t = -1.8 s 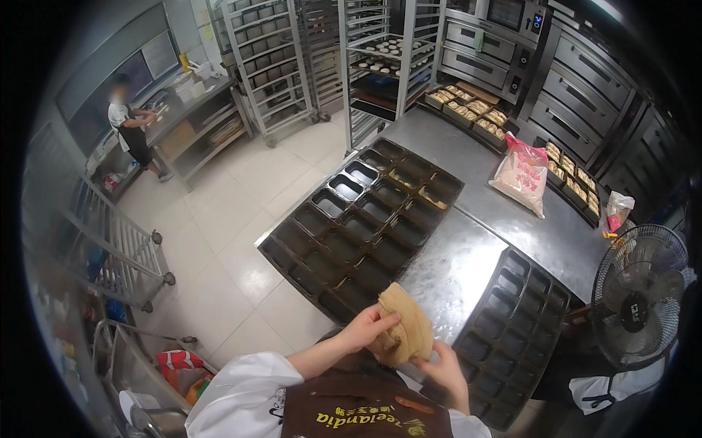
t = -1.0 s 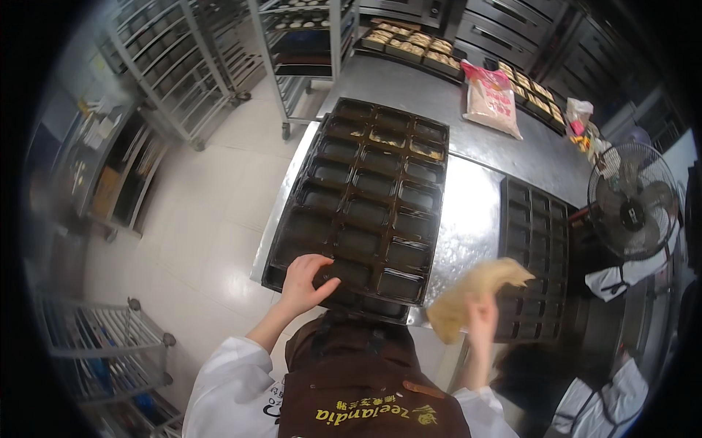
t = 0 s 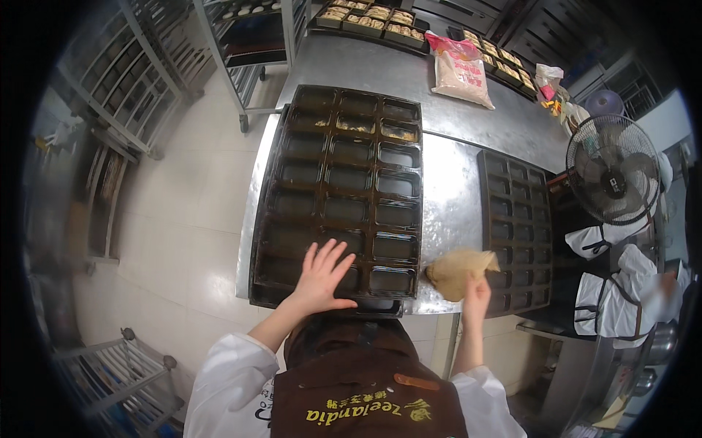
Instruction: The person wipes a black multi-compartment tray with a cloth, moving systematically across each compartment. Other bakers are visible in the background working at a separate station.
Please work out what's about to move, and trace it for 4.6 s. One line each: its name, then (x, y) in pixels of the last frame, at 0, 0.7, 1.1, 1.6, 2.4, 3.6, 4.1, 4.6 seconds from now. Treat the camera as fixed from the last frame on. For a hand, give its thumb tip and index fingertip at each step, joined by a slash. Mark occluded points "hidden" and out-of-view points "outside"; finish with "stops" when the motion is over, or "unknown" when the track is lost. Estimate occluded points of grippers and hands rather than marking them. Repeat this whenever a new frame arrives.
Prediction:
yellow cloth: (458, 273) (436, 261) (435, 255) (438, 260) (434, 266) (452, 280) (432, 260) (418, 267)
black multi-compartment tray: (347, 188) (347, 201) (346, 201) (347, 201) (347, 203) (350, 197) stops
left hand: (354, 303)/(353, 256) (380, 296)/(380, 251) (381, 292)/(381, 248) (384, 292)/(382, 247) (382, 293)/(381, 247) (389, 292)/(383, 245) (387, 289)/(384, 244) (383, 289)/(386, 243)
right hand: (468, 274)/(466, 268) (425, 297)/(423, 290) (430, 281)/(429, 276) (430, 290)/(430, 285) (434, 289)/(426, 284) (476, 281)/(471, 274) (411, 287)/(414, 278) (387, 283)/(387, 275)

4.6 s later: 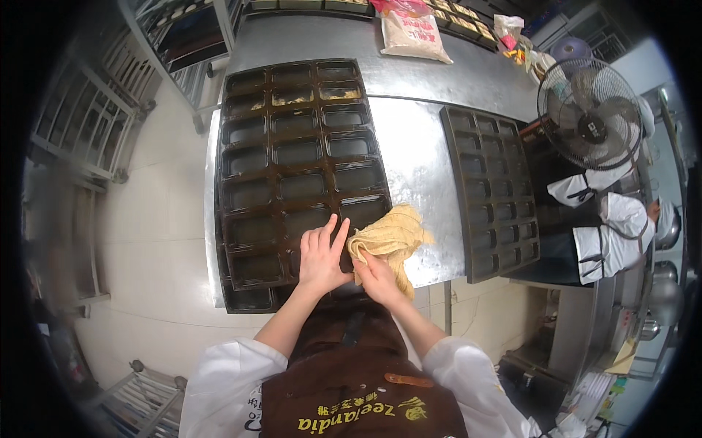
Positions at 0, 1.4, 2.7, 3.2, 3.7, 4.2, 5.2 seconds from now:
yellow cloth: (389, 241) (392, 238) (390, 234) (454, 220) (384, 245) (431, 223) (426, 232)
right hand: (357, 265)/(358, 255) (359, 265)/(356, 252) (361, 260)/(359, 257) (418, 227)/(415, 219) (351, 269)/(352, 266) (441, 228)/(436, 224) (445, 229)/(443, 223)

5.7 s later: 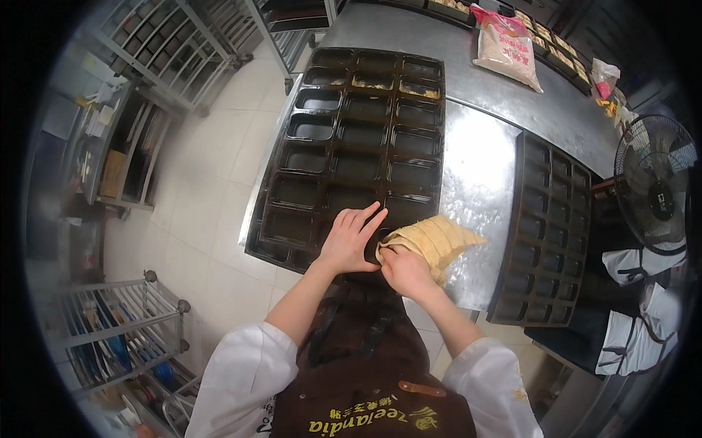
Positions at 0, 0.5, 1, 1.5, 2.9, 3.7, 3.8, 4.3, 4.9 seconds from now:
yellow cloth: (431, 243) (475, 253) (459, 258) (434, 221) (424, 222) (427, 220) (427, 220) (434, 211) (423, 211)
left hand: (379, 264)/(385, 212) (381, 264)/(388, 211) (384, 266)/(389, 214) (363, 267)/(370, 212) (358, 263)/(367, 217) stops
right hand: (385, 262)/(382, 254) (485, 241)/(483, 233) (469, 232)/(465, 231) (398, 214)/(405, 210) (383, 216)/(388, 214) (392, 209)/(395, 211) (391, 208)/(394, 210) (437, 222)/(434, 217) (409, 224)/(408, 215)

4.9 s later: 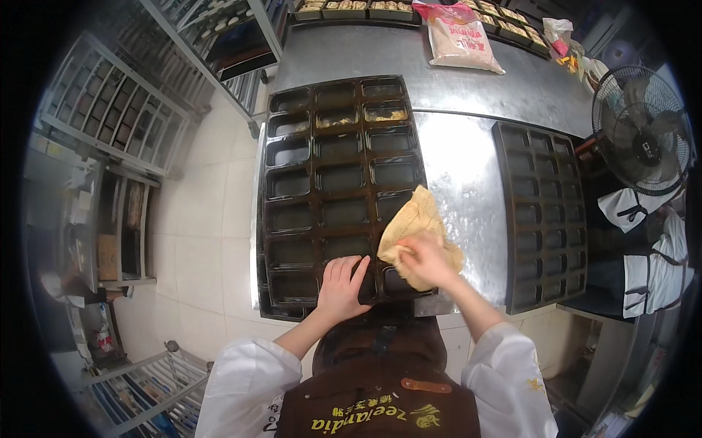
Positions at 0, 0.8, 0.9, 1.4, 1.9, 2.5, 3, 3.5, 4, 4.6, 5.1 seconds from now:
yellow cloth: (418, 234) (431, 229) (437, 232) (441, 225) (473, 231) (406, 203) (411, 221) (416, 227) (417, 225) (440, 229) (412, 215)
black multi-compartment tray: (342, 193) (341, 194) (341, 192) (340, 197) (340, 196) (340, 190) (344, 203) stops
left hand: (371, 301)/(369, 258) (371, 300)/(367, 258) (370, 301)/(365, 259) (369, 303)/(367, 261) (373, 302)/(367, 259) (281, 219)/(256, 208) (271, 231)/(259, 221) (273, 236)/(262, 224) stops
right hand: (408, 251)/(404, 242) (425, 255)/(425, 246) (439, 250)/(444, 246) (431, 253)/(426, 242) (494, 195)/(488, 193) (372, 221)/(379, 209) (379, 236)/(384, 232) (389, 257)/(393, 246) (381, 239)/(387, 232) (460, 230)/(461, 231) (399, 241)/(400, 231)

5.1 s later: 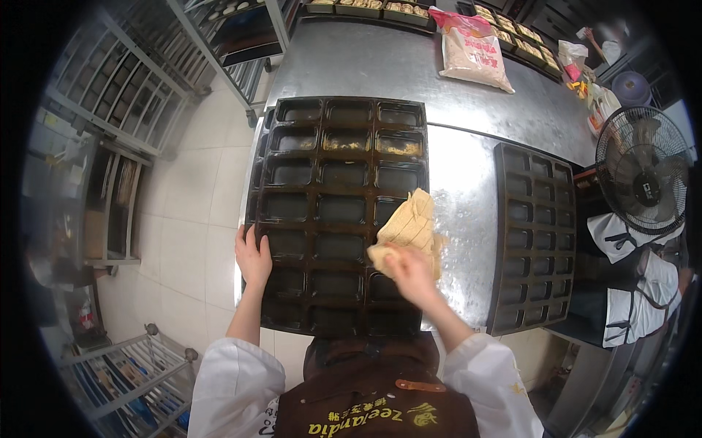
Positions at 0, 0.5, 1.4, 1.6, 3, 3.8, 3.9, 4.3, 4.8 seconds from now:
yellow cloth: (409, 233) (420, 232) (415, 199) (416, 205) (394, 207) (388, 196) (391, 196) (393, 201) (464, 213)
black multi-compartment tray: (341, 214) (344, 214) (344, 214) (341, 216) (337, 214) (358, 169) (358, 172) (334, 208) (336, 212)
right hand: (393, 258)/(395, 247) (412, 254)/(417, 251) (417, 228)/(417, 215) (417, 230)/(420, 219) (362, 221)/(371, 210) (349, 206)/(354, 199) (348, 200)/(352, 194) (360, 213)/(370, 202) (480, 208)/(483, 206)

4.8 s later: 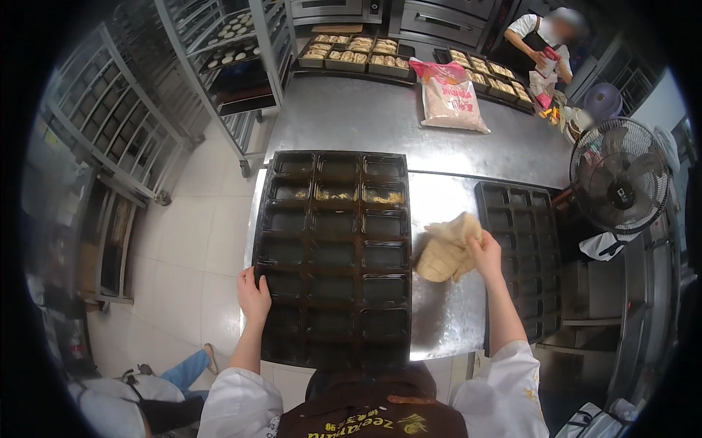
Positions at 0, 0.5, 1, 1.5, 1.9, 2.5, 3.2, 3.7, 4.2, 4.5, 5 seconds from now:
yellow cloth: (450, 247) (396, 244) (398, 242) (394, 244) (394, 238) (394, 246) (433, 237) (403, 246) (424, 210) (391, 214) (388, 215)
left hand: (261, 278)/(252, 268) (262, 283)/(252, 271) (263, 283)/(253, 273) (263, 285)/(253, 274) (264, 284)/(253, 273) (264, 284)/(253, 273) (264, 284)/(253, 273) (261, 283)/(251, 272) (264, 222)/(249, 218) (271, 224)/(255, 220) (272, 228)/(256, 220)
right hand: (463, 241)/(466, 240) (366, 251)/(373, 248) (399, 256)/(398, 245) (369, 261)/(371, 253) (384, 265)/(389, 258) (376, 255)/(381, 244) (424, 248)/(424, 246) (401, 263)/(403, 257) (429, 204)/(418, 210) (354, 222)/(363, 216) (368, 232)/(372, 224)

